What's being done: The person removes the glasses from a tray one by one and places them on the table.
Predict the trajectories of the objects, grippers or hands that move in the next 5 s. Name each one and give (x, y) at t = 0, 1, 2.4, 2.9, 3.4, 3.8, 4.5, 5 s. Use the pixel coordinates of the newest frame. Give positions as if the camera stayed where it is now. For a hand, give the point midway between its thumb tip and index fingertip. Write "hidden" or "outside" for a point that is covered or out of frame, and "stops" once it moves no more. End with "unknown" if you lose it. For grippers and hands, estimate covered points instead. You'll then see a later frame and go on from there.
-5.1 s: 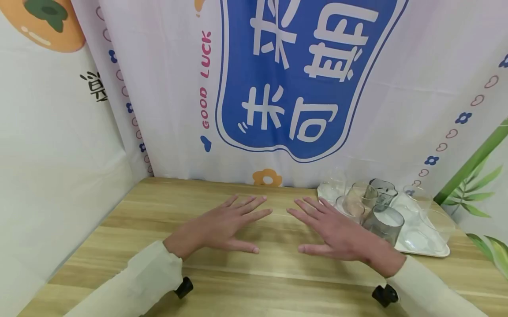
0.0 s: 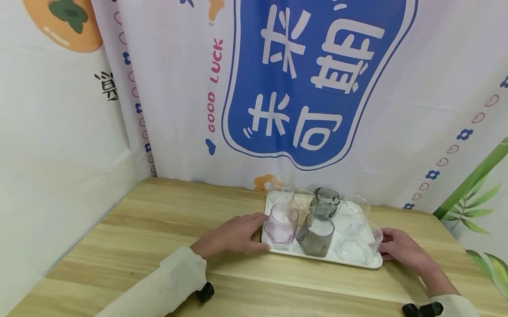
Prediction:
pink faceted glass: (281, 226) (282, 225) (263, 210) (227, 196) (195, 189) (174, 182) (163, 181) (162, 182)
left hand: (262, 230) (281, 218) (263, 205) (225, 187) (192, 178) (171, 172) (157, 170) (156, 170)

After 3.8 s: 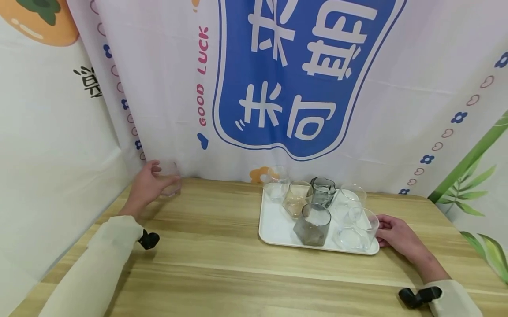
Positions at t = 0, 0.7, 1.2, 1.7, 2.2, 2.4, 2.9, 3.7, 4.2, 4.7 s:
pink faceted glass: (167, 180) (155, 179) stops
left hand: (163, 169) (149, 167) (148, 168) (147, 168) (162, 161) (174, 159) (223, 176) (286, 211) (306, 214) (309, 213)

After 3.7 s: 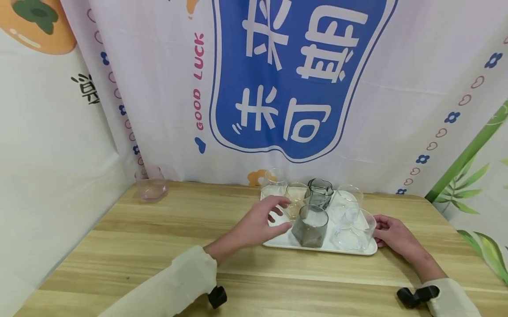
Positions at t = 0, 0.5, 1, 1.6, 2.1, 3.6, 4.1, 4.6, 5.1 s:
smoky grey faceted glass: (310, 226) (312, 227) (312, 226) (314, 226) (314, 226) (306, 225) (285, 216) (264, 210) (241, 201)
left hand: (284, 213) (304, 215) (307, 215) (309, 217) (309, 218) (302, 217) (282, 210) (260, 203) (238, 194)

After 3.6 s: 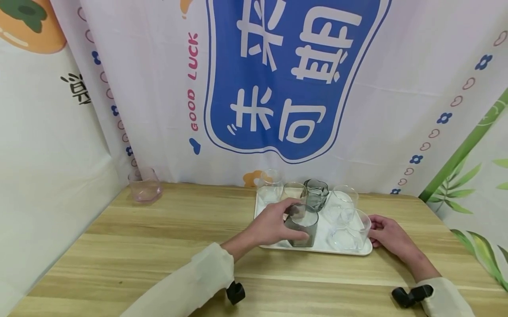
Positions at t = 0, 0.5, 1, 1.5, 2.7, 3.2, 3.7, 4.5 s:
smoky grey faceted glass: (302, 226) (281, 218) (260, 211) (236, 203) (188, 188) (181, 186) stops
left hand: (298, 219) (277, 211) (256, 205) (233, 196) (182, 179) (174, 178) stops

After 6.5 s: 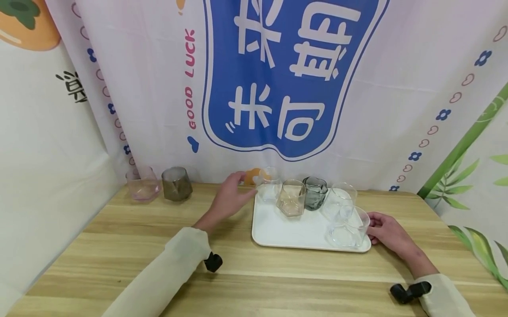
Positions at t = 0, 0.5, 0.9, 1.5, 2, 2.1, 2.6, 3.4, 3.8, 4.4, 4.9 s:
clear faceted glass: (269, 185) (268, 185) (268, 185) (270, 183) (270, 183) (270, 183) (269, 183) (258, 185) (246, 187) (229, 187) (219, 187)
left hand: (244, 182) (257, 181) (261, 181) (263, 179) (265, 178) (264, 178) (263, 180) (250, 181) (240, 182) (221, 182) (212, 181)

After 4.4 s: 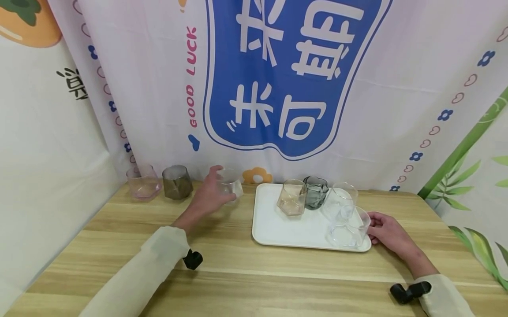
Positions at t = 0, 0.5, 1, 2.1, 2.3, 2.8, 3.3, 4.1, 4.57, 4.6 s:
clear faceted glass: (229, 186) (219, 185) (215, 185) (210, 185) stops
left hand: (222, 180) (213, 179) (208, 179) (203, 178) (203, 178) (203, 177) (203, 177) (222, 175) (239, 187) (240, 188)

